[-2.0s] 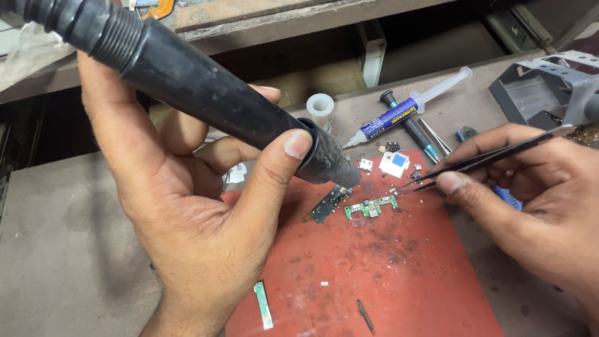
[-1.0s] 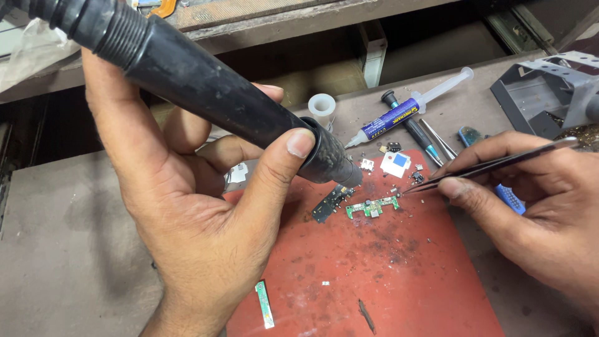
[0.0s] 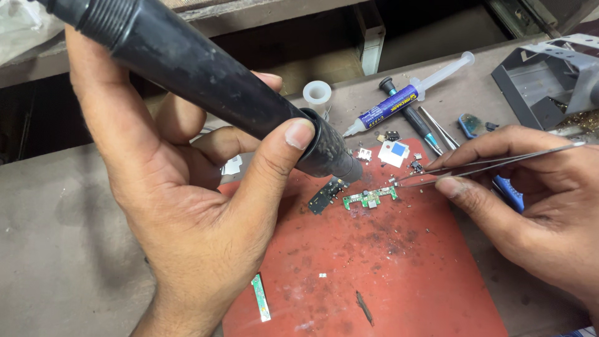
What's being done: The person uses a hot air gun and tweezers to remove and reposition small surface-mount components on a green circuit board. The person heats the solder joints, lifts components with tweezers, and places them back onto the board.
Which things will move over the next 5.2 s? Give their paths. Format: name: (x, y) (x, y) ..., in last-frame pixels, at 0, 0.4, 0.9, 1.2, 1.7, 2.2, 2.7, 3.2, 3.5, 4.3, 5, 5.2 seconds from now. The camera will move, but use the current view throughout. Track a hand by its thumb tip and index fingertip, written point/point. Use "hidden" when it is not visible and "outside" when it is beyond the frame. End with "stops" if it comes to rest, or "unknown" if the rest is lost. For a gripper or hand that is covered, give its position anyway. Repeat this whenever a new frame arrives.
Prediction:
black hot air gun: (211, 82) (211, 83) (210, 80) (211, 79) (210, 78) (201, 75) (209, 80) (210, 82) (217, 85) (218, 86) (230, 91) (228, 91)
metal tweezers: (490, 165) (487, 164) (491, 149) (503, 144) (498, 158) (499, 163) (496, 173) (492, 176) (486, 168) (485, 158) (483, 169) (474, 170)
left hand: (289, 116)/(90, 11) (291, 116)/(94, 14) (293, 117)/(97, 13) (295, 116)/(94, 8) (292, 112)/(94, 6) (285, 117)/(76, 15) (293, 115)/(85, 0) (290, 120)/(97, 12) (301, 125)/(108, 8) (300, 124)/(112, 7) (309, 128)/(126, 15) (308, 130)/(120, 17)
right hand: (446, 181)/(442, 164) (446, 180)/(440, 163) (449, 168)/(454, 151) (460, 163)/(463, 143) (453, 176)/(455, 155) (455, 179)/(456, 157) (448, 188)/(452, 168) (446, 189)/(446, 170) (447, 181)/(444, 161) (449, 171)/(450, 157) (445, 182)/(444, 166) (432, 188)/(429, 169)

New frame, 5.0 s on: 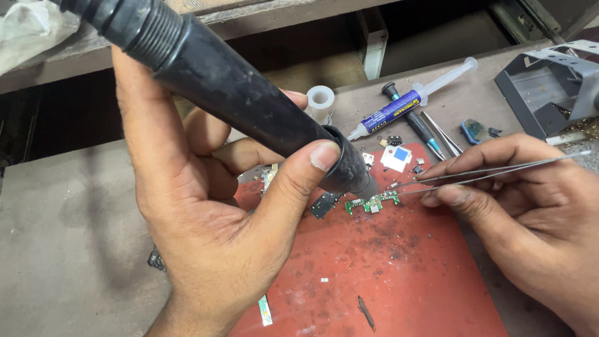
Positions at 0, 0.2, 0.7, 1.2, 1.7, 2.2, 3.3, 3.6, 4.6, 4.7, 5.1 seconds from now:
black hot air gun: (241, 99) (240, 99) (234, 100) (234, 101) (230, 99) (231, 99) (256, 108) (255, 107) (257, 107) (256, 107) (249, 102)
metal tweezers: (489, 174) (480, 175) (478, 181) (478, 180) (479, 181) (475, 181) (489, 184) (485, 187) (476, 201) stops
left hand: (320, 136)/(140, 25) (319, 138)/(134, 26) (316, 138)/(129, 24) (318, 137)/(127, 24) (315, 135)/(125, 26) (316, 136)/(122, 22) (335, 154)/(147, 41) (335, 155)/(147, 38) (336, 150)/(160, 29) (333, 148)/(157, 29) (331, 149)/(149, 33)
right hand: (450, 187)/(449, 171) (437, 193)/(434, 175) (433, 199)/(431, 181) (433, 198)/(429, 181) (432, 201)/(428, 182) (430, 201)/(425, 180) (449, 193)/(454, 180) (441, 201)/(444, 184) (436, 208)/(436, 197) stops

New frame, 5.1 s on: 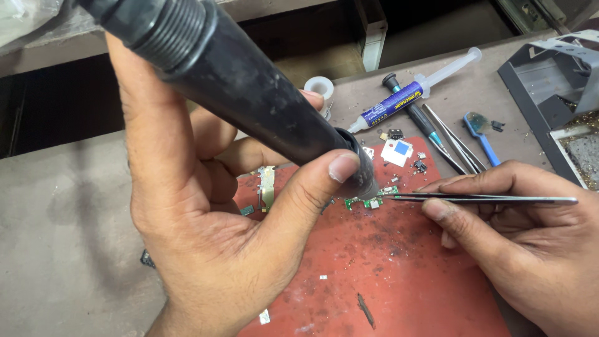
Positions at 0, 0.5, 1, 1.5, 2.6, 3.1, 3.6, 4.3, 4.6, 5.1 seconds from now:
black hot air gun: (251, 94) (254, 93) (258, 95) (254, 95) (257, 96) (258, 97) (258, 94) (259, 95) (269, 98) (264, 96)
left hand: (341, 146)/(138, 14) (343, 144)/(141, 12) (342, 146)/(150, 15) (339, 148)/(138, 18) (345, 148)/(144, 19) (341, 148)/(142, 21) (341, 147)/(146, 19) (342, 144)/(146, 16) (349, 150)/(158, 22) (347, 147)/(151, 24)

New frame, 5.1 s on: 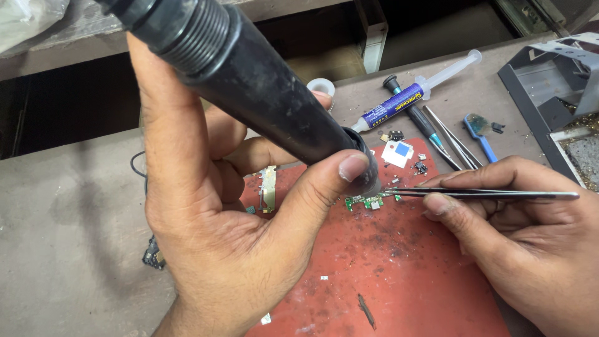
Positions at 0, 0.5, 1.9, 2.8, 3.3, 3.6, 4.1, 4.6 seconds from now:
black hot air gun: (268, 96) (270, 98) (272, 101) (277, 100) (282, 102) (283, 103) (289, 106) (284, 106)
left hand: (349, 147)/(157, 25) (350, 150)/(160, 25) (351, 152)/(166, 27) (353, 154)/(171, 26) (357, 155)/(172, 24) (361, 155)/(169, 21) (365, 161)/(178, 18) (362, 157)/(169, 22)

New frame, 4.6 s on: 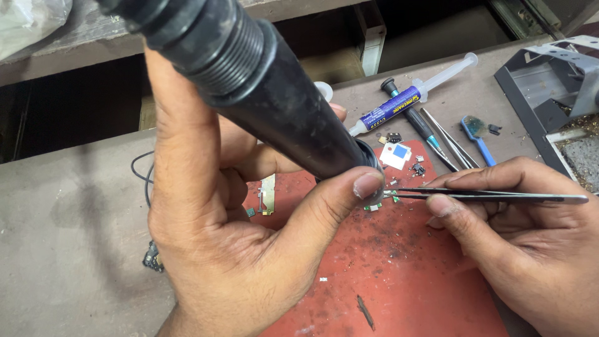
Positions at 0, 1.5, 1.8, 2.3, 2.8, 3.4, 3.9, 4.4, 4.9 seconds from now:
left hand: (364, 162)/(170, 26) (369, 170)/(180, 24) (370, 168)/(180, 21) (367, 164)/(174, 25) (369, 164)/(178, 26) (367, 166)/(175, 25) (368, 165)/(174, 23) (367, 166)/(177, 26) (368, 168)/(184, 25)
right hand: (444, 202)/(450, 186) (442, 201)/(448, 190) (442, 200)/(448, 189) (439, 205)/(440, 192) (437, 210)/(436, 194) stops

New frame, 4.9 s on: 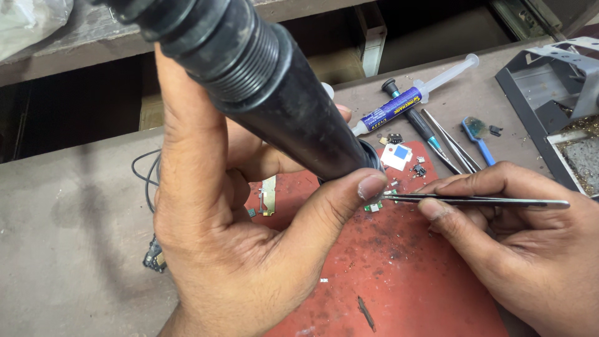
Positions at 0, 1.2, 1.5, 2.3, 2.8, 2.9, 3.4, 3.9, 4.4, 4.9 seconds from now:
black hot air gun: (294, 113) (291, 112) (291, 107) (288, 109) (274, 111) (276, 111) (278, 110) (282, 112) stops
left hand: (368, 168)/(184, 23) (367, 166)/(175, 24) (371, 163)/(179, 28) (365, 162)/(177, 30) (352, 164)/(158, 36) (352, 161)/(162, 39) (356, 160)/(156, 27) (356, 164)/(166, 37) (356, 164)/(169, 32) (359, 163)/(165, 29)

